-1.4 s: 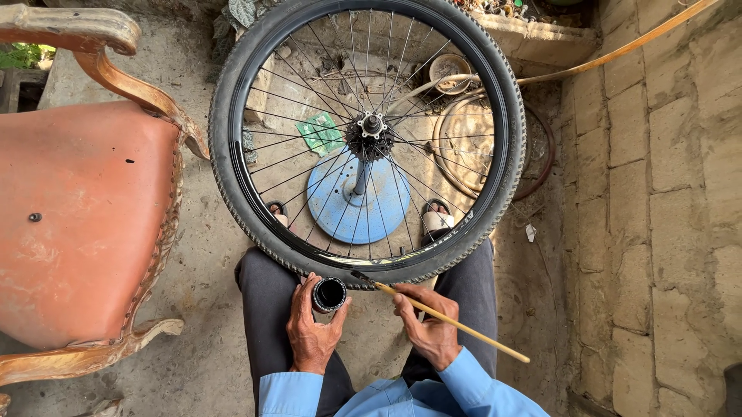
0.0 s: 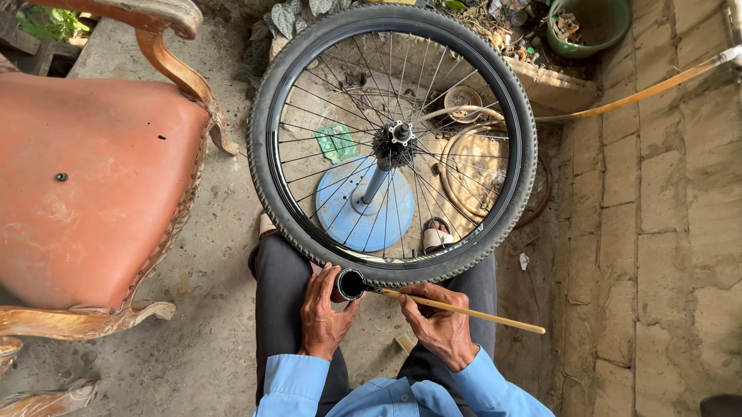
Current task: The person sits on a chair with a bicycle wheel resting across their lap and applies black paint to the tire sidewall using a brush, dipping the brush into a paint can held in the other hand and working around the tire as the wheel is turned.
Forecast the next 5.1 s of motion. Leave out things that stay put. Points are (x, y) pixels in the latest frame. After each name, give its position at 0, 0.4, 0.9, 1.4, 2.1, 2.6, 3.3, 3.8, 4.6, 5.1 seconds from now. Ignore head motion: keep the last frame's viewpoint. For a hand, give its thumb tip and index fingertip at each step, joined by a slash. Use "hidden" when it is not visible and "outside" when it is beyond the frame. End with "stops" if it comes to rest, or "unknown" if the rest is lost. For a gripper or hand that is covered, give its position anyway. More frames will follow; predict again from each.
long wooden paintbrush: (454, 308) (445, 329) (467, 313) (441, 312) (438, 309) (442, 311) (451, 314) (452, 310) (460, 309) (464, 310)
right hand: (403, 296)/(402, 291) (402, 315)/(391, 305) (424, 291)/(421, 283) (399, 287)/(399, 280) (398, 286)/(396, 279) (402, 288)/(400, 280) (410, 289)/(408, 282) (411, 286)/(410, 282) (418, 287)/(416, 282) (422, 286)/(420, 281)

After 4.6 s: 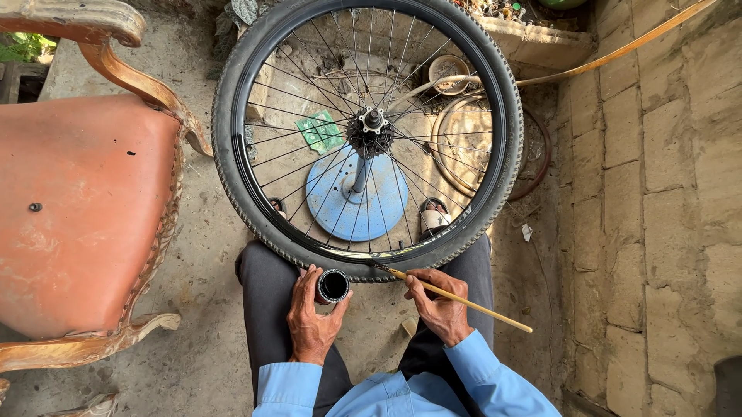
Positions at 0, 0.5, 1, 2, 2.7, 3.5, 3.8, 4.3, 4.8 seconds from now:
long wooden paintbrush: (453, 297) (459, 297) (464, 295) (461, 287) (455, 280) (473, 268) (478, 267) (493, 262) (465, 269)
right hand: (409, 278)/(407, 273) (413, 276)/(412, 272) (420, 276)/(417, 270) (415, 272)/(413, 268) (409, 268)/(407, 264) (429, 262)/(427, 255) (435, 260)/(433, 253) (445, 256)/(441, 253) (420, 259)/(419, 257)

